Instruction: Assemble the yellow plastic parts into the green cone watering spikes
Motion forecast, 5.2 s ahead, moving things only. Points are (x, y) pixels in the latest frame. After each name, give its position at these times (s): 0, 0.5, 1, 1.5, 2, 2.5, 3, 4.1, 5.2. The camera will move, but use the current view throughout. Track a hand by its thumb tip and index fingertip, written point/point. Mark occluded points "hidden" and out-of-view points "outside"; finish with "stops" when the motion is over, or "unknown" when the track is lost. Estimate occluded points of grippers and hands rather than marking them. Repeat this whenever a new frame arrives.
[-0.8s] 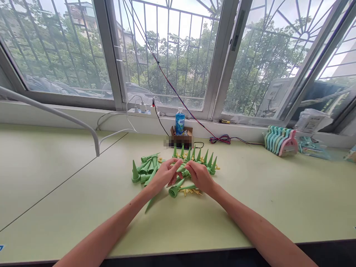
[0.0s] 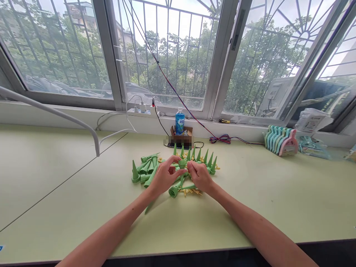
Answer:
left hand: (186, 170)/(181, 163) (180, 158)/(180, 161) (178, 156)/(183, 168) (180, 158)/(185, 162) (185, 166)/(183, 159) (184, 169)/(183, 154) (179, 157)/(179, 158) (185, 169)/(181, 165) (180, 158)/(183, 164)

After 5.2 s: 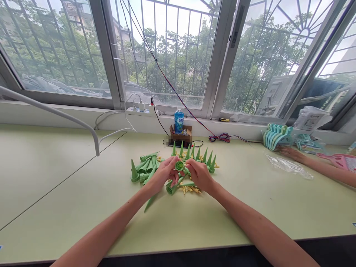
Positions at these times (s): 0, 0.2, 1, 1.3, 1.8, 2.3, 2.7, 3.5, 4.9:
green cone watering spike: (179, 165) (179, 166) (182, 161) (183, 159) (182, 161) (181, 168) (181, 167) (181, 160) (181, 165)
left hand: (179, 156)/(183, 163) (179, 157)/(182, 162) (183, 169)/(180, 159) (183, 167)/(181, 157) (182, 162)/(182, 163) stops

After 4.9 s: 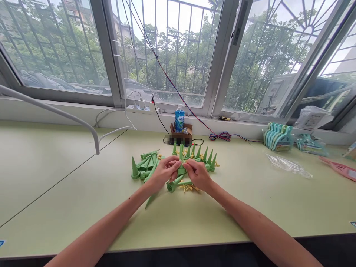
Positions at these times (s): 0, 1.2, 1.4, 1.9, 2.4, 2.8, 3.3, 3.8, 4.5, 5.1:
green cone watering spike: (181, 163) (183, 162) (183, 162) (184, 163) (184, 162) (182, 161) (177, 166) (179, 161) (174, 162) (171, 162)
left hand: (183, 162)/(180, 164) (183, 163)/(181, 175) (184, 163)/(182, 175) (183, 164)/(182, 175) (184, 161)/(182, 173) (184, 161)/(181, 172) (182, 157)/(179, 163) (182, 163)/(178, 168) (181, 160)/(179, 164) (179, 159)/(178, 163)
right hand: (184, 164)/(193, 171) (181, 172)/(191, 176) (181, 172)/(191, 176) (180, 172)/(189, 177) (179, 170)/(189, 176) (180, 170)/(188, 175) (188, 162)/(189, 171) (192, 158)/(192, 167) (193, 156)/(191, 163) (195, 153)/(194, 154)

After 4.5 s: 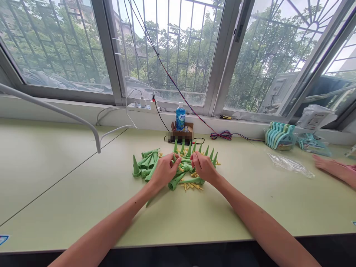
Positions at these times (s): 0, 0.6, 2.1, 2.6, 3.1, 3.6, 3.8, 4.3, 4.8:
left hand: (182, 159)/(180, 162) (180, 157)/(179, 162) (166, 150)/(176, 148) (180, 155)/(179, 156) (180, 157)/(180, 159) (182, 159)/(180, 165) (183, 160)/(180, 167) (182, 160)/(179, 167) (181, 157)/(178, 165)
right hand: (194, 155)/(192, 162) (196, 152)/(195, 153) (188, 160)/(191, 167) (183, 170)/(185, 174) (181, 177)/(183, 180) (181, 180)/(183, 182) stops

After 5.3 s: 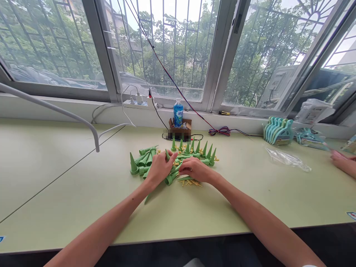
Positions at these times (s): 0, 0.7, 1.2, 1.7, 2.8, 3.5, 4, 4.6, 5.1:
right hand: (179, 174)/(180, 176) (183, 162)/(182, 163) (180, 165)/(179, 165) (180, 166)/(178, 166) (181, 163)/(178, 162) (181, 163)/(180, 165) (180, 165)/(178, 163) (180, 163)/(186, 170) (179, 165)/(181, 167)

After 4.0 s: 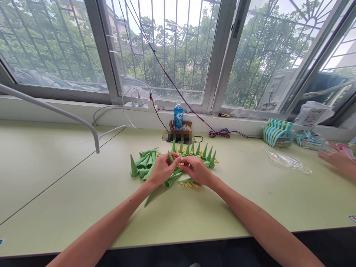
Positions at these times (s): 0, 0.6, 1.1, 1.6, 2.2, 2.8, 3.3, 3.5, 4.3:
right hand: (180, 167)/(178, 165) (180, 165)/(186, 172) (180, 167)/(181, 169) (179, 167)/(180, 167) (180, 167)/(183, 172) (179, 168)/(184, 172) (179, 168)/(184, 172) (179, 170)/(180, 170) (180, 168)/(181, 169)

